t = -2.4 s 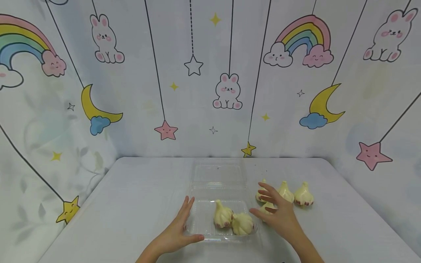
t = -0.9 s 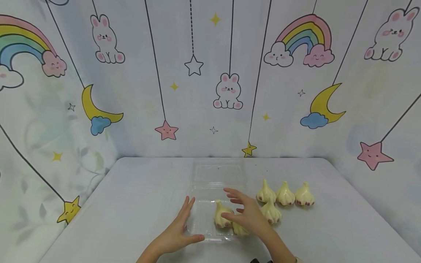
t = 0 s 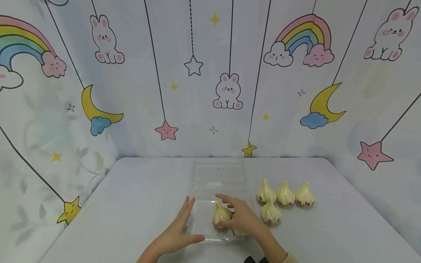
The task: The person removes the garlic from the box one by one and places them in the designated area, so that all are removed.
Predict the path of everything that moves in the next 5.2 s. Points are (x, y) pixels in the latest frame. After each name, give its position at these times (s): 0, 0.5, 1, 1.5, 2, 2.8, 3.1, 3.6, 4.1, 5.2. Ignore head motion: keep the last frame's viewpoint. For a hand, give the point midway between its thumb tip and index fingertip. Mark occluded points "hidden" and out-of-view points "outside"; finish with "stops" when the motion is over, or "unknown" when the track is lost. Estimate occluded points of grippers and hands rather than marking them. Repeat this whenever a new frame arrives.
pale yellow garlic bulb: (222, 215) (221, 215) (221, 209) (223, 203) (228, 200) (242, 197) (250, 196) (258, 195) (269, 195) (293, 201)
right hand: (218, 210) (217, 212) (217, 207) (220, 199) (226, 197) (241, 194) (249, 193) (258, 191) (270, 191) (293, 196)

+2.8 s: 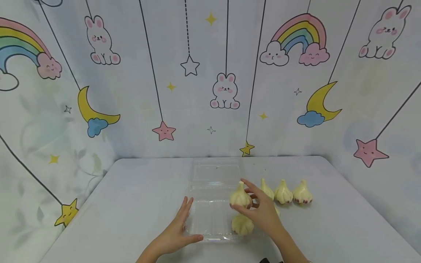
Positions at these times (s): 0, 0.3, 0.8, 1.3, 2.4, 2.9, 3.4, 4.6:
pale yellow garlic bulb: (240, 197) (247, 195) (255, 194) (267, 194) (291, 200) (293, 204) (291, 208) (290, 212)
right hand: (239, 193) (247, 192) (256, 190) (268, 190) (291, 195) (293, 198) (290, 201) (291, 204)

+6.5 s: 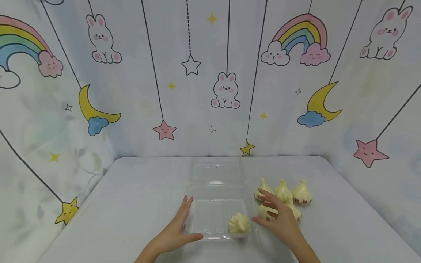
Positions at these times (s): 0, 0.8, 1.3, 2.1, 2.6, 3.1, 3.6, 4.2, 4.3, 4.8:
pale yellow garlic bulb: (239, 223) (239, 223) (232, 223) (227, 218) (226, 218) (228, 210) (237, 200) (250, 193) (253, 193) (267, 192)
right hand: (257, 205) (245, 212) (236, 215) (226, 218) (224, 219) (225, 211) (233, 199) (250, 193) (252, 192) (268, 190)

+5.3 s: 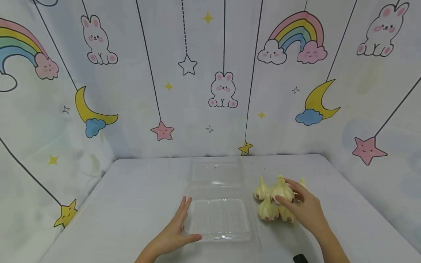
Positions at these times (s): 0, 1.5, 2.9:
pale yellow garlic bulb: (282, 191) (312, 201) (309, 207)
right hand: (283, 188) (314, 196) (310, 201)

